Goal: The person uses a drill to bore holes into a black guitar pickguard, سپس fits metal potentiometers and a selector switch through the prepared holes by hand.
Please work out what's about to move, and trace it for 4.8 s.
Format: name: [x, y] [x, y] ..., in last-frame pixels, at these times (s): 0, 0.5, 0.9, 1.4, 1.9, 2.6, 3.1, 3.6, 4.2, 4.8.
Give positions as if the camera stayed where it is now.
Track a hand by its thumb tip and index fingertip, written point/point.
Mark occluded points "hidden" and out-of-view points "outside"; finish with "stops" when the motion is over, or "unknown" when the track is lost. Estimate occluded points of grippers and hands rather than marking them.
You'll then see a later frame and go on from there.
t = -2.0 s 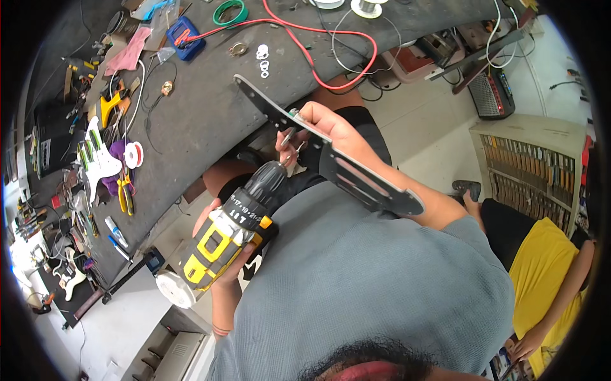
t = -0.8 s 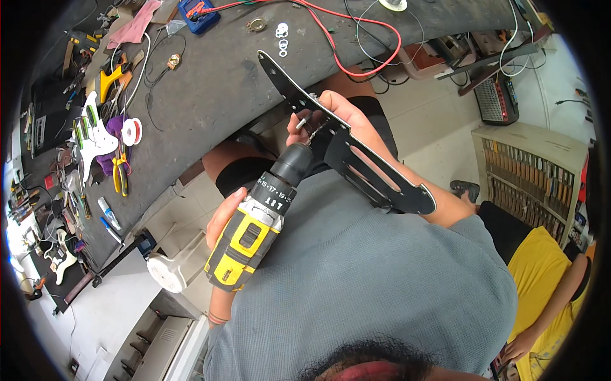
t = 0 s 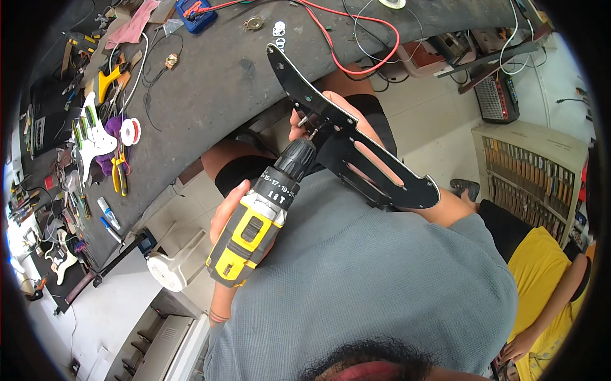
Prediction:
yellow and black cordless drill: [258, 217] [216, 215] [212, 213] [211, 212] [213, 208] [204, 203] [203, 205] [202, 204] [268, 237] [271, 236]
black guitar pickguard with selector switch: [346, 143] [371, 114] [364, 123] [365, 123] [365, 122] [332, 178] [337, 180] [338, 178] [367, 155] [364, 167]
left hand: [277, 229]/[240, 186] [240, 226]/[188, 192] [233, 221]/[184, 192] [235, 219]/[184, 189] [235, 216]/[184, 186] [230, 214]/[183, 181] [229, 215]/[181, 184] [229, 215]/[181, 184] [227, 226]/[245, 215] [236, 222]/[252, 216]
right hand: [320, 107]/[309, 112] [352, 80]/[313, 86] [367, 133]/[311, 116] [353, 154]/[303, 104] [354, 95]/[316, 104] [320, 138]/[321, 123] [332, 137]/[330, 127] [338, 141]/[336, 127] [349, 111]/[336, 119] [337, 126]/[332, 127]

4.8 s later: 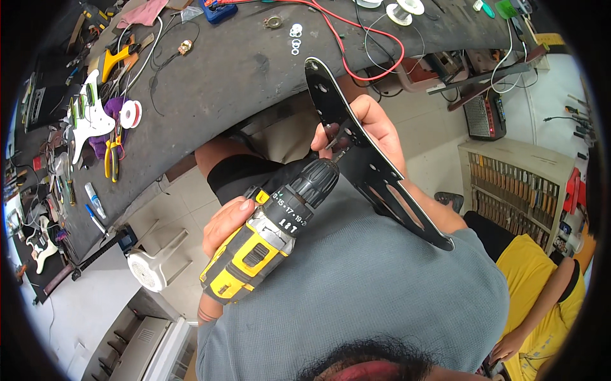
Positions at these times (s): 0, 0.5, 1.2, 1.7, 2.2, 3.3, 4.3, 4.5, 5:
yellow and black cordless drill: [267, 231] [268, 238] [269, 238] [269, 238] [263, 231] [273, 232] [80, 246] [78, 204] [76, 187]
black guitar pickguard with selector switch: [369, 162] [367, 174] [367, 173] [368, 176] [367, 170] [363, 155] [335, 225] [304, 217] [290, 182]
left hand: [233, 215]/[249, 210] [255, 230]/[258, 210] [247, 241]/[255, 223] [254, 228]/[252, 211] [258, 230]/[251, 205] [272, 226]/[273, 205] [79, 235]/[71, 241] [84, 204]/[65, 209] [82, 196]/[64, 186]
right hand: [348, 122]/[342, 124] [346, 134]/[349, 137] [345, 136]/[346, 138] [349, 138]/[348, 140] [349, 130]/[346, 131] [337, 115]/[334, 127] [301, 209]/[303, 199] [271, 201]/[278, 200] [261, 158]/[272, 163]

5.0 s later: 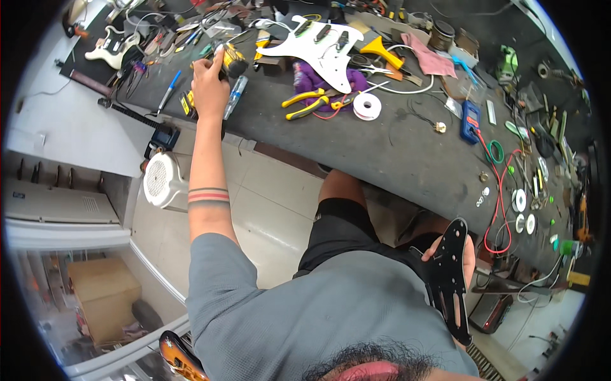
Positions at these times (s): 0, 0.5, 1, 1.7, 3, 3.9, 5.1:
yellow and black cordless drill: [227, 65] [222, 71] [217, 80] stops
black guitar pickguard with selector switch: [449, 271] [444, 257] [418, 234] [426, 248] [392, 190] [456, 227] [449, 249]
left hand: [219, 76]/[222, 48] [218, 80]/[223, 55] [378, 254]/[394, 213] [409, 229]/[416, 229] [435, 170]/[427, 193] [442, 214]/[442, 210] [434, 238]/[444, 232]
right hand: [448, 248]/[445, 254] [446, 226]/[442, 231] [425, 202]/[439, 201] [434, 237]/[451, 219] [416, 269]/[411, 261] [459, 244]/[463, 228] [436, 267]/[462, 244]

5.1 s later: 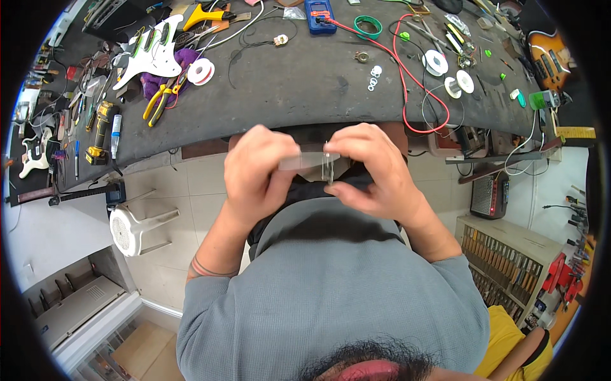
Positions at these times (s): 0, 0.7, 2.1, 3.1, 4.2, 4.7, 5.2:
black guitar pickguard with selector switch: [310, 160] [293, 126] [274, 84] stops
metal potentiometer: [361, 57] [361, 57] [361, 57] [361, 57] hidden [358, 130] [338, 118]
left hand: [300, 155]/[292, 144] [262, 74]/[259, 49] [227, 97]/[225, 88] [211, 121]/[205, 117] [351, 122]/[367, 95] [359, 137]/[370, 116] [339, 126]/[344, 106]
right hand: [328, 186]/[331, 145] [329, 130]/[331, 125] [408, 97]/[409, 91] [405, 95]/[405, 89] [368, 111]/[371, 93] [389, 118]/[390, 109] [410, 96]/[414, 92]

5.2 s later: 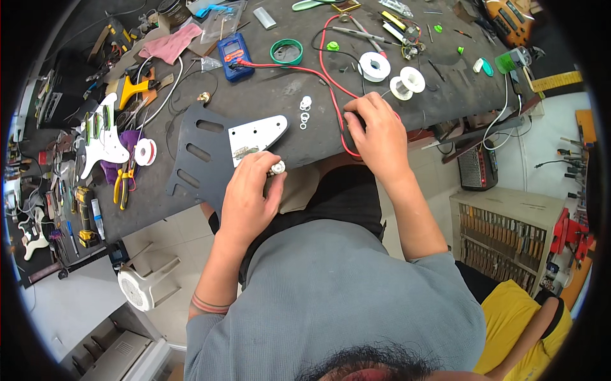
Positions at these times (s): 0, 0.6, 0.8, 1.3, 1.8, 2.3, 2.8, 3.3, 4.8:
metal potentiometer: [277, 168] [284, 140] [279, 144] [279, 147] [279, 147] [279, 147] [279, 147] hidden [213, 116]
small metal sleeve: [342, 116] [338, 120] [319, 135] [295, 158] [295, 185] [294, 191] [295, 188] [327, 95] hidden
left hand: [281, 176]/[277, 158] [286, 150]/[282, 134] [282, 153]/[277, 137] [286, 169]/[278, 155] [292, 190]/[289, 183] [292, 191]/[286, 190] [292, 192]/[286, 188] [284, 152]/[283, 138] [210, 120]/[219, 106]
right hand: [350, 116]/[354, 110] [344, 123]/[342, 112] [327, 137]/[325, 121] [306, 156]/[305, 137] [303, 186]/[298, 175] [301, 190]/[295, 183] [304, 183]/[301, 178] [335, 96]/[331, 88] [271, 126]/[267, 104]

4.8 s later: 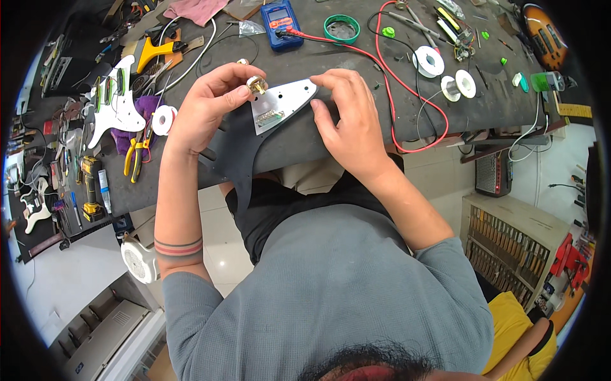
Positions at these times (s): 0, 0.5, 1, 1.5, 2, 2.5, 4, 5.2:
black guitar pickguard with selector switch: [243, 133] [243, 135] [245, 137] [241, 136] [186, 136] [153, 167] [167, 171] [231, 120]
metal potentiometer: [256, 85] [266, 86] [276, 94] [274, 94] [167, 116] hidden hidden [186, 115]
left hand: [251, 89]/[261, 75] [263, 92]/[264, 77] [272, 101]/[271, 87] [269, 104]/[270, 89] [172, 129]/[158, 97] [135, 187]/[106, 176] [151, 198]/[124, 179] [175, 111]/[183, 96]
right hand: [319, 105]/[320, 80] [317, 103]/[317, 76] [318, 103]/[318, 83] [305, 137]/[303, 116] [223, 212]/[171, 156] [148, 213]/[106, 173] [156, 258]/[102, 186] [295, 99]/[294, 86]

